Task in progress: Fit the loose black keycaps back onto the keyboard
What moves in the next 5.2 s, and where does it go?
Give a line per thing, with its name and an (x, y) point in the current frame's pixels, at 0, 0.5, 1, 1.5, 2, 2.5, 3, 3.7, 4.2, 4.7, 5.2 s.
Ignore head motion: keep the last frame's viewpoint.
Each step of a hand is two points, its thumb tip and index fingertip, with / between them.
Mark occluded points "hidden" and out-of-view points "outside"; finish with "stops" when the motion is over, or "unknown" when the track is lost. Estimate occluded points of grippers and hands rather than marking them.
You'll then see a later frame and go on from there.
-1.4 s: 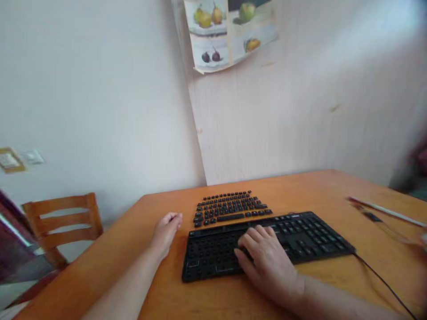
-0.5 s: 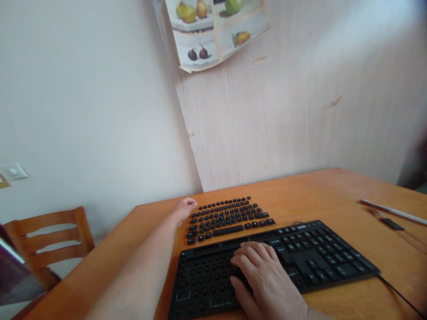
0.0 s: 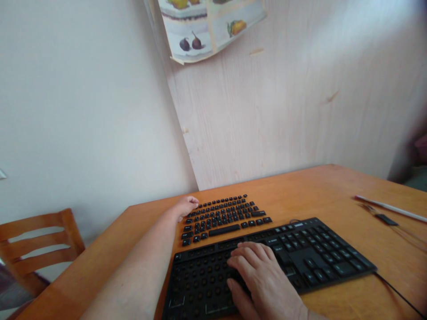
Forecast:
small black keycap: (199, 205) (196, 206) (192, 206) (187, 216) (186, 245) (191, 249) (192, 253) stops
left hand: (200, 206)/(199, 204) (199, 209)/(198, 207) (197, 205)/(193, 207) (188, 218)/(186, 216) (186, 247)/(187, 242) (192, 252)/(192, 248) (194, 254)/(194, 251) stops

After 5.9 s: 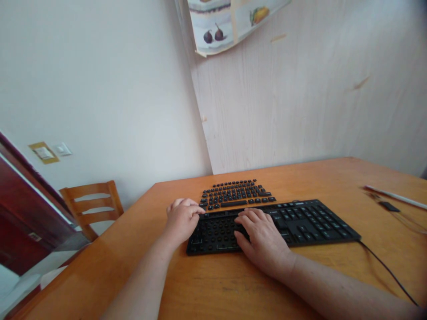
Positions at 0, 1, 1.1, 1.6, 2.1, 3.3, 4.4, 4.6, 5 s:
left hand: (196, 214)/(205, 215) (199, 215)/(207, 218) (199, 216)/(207, 218) (200, 216)/(207, 218) (200, 215)/(207, 218) (190, 201)/(192, 201) (190, 198)/(196, 206) stops
right hand: (238, 232)/(235, 224) (238, 232)/(236, 224) (238, 232)/(236, 224) (238, 232)/(235, 224) (238, 232)/(235, 223) (242, 230)/(237, 221) (228, 203)/(226, 197) (221, 188)/(221, 186) (220, 182)/(221, 183)

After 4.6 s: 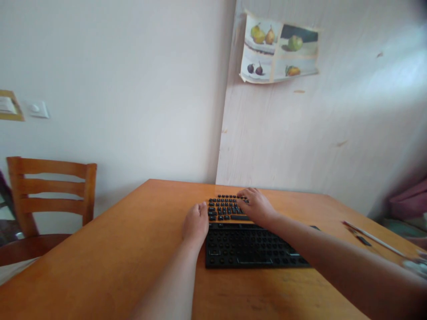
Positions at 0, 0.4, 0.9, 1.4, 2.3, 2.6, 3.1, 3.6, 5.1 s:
small black keycap: (220, 196) (220, 196) (220, 196) (219, 197) (227, 220) (226, 224) stops
right hand: (240, 199)/(237, 197) (228, 193)/(228, 194) (221, 195)/(220, 195) (221, 197)/(220, 197) (230, 220)/(228, 222) (229, 223)/(227, 225) (228, 225)/(227, 227) (228, 224)/(227, 227) (228, 225)/(229, 230)

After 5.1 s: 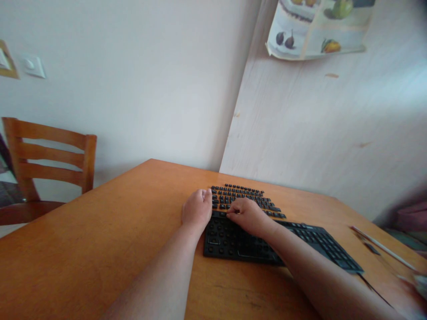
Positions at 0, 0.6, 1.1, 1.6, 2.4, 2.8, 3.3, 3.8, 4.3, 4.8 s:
right hand: (230, 215)/(231, 220) (237, 213)/(230, 218) (235, 218)/(228, 222) (236, 218)/(229, 222) (236, 217)/(229, 221) (236, 216)/(229, 221) (244, 194)/(241, 198) (236, 184)/(234, 186) (226, 184)/(227, 183) (227, 186)/(227, 185)

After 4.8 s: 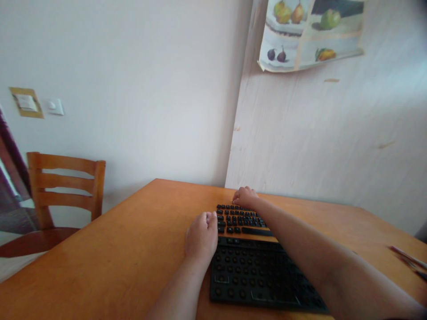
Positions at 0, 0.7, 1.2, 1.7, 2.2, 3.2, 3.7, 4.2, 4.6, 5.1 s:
small black keycap: (234, 202) (235, 200) (247, 235) (244, 241) stops
right hand: (234, 203)/(234, 202) (236, 201)/(236, 201) (250, 236)/(249, 235) (247, 243)/(246, 242) (247, 243)/(246, 242) (246, 242)/(247, 244) (246, 242)/(248, 245) (246, 242)/(249, 246) (252, 232)/(246, 232) (251, 236)/(244, 236)

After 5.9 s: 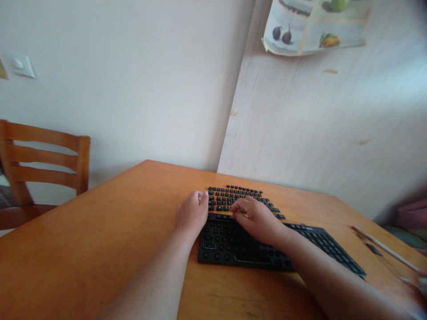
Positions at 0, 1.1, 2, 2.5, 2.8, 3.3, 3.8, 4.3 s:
right hand: (237, 213)/(233, 215) (234, 216)/(227, 218) (236, 214)/(229, 215) (242, 203)/(238, 203) (244, 190)/(242, 190) (234, 186)/(233, 185) (229, 186)/(228, 185) (229, 187)/(228, 186)

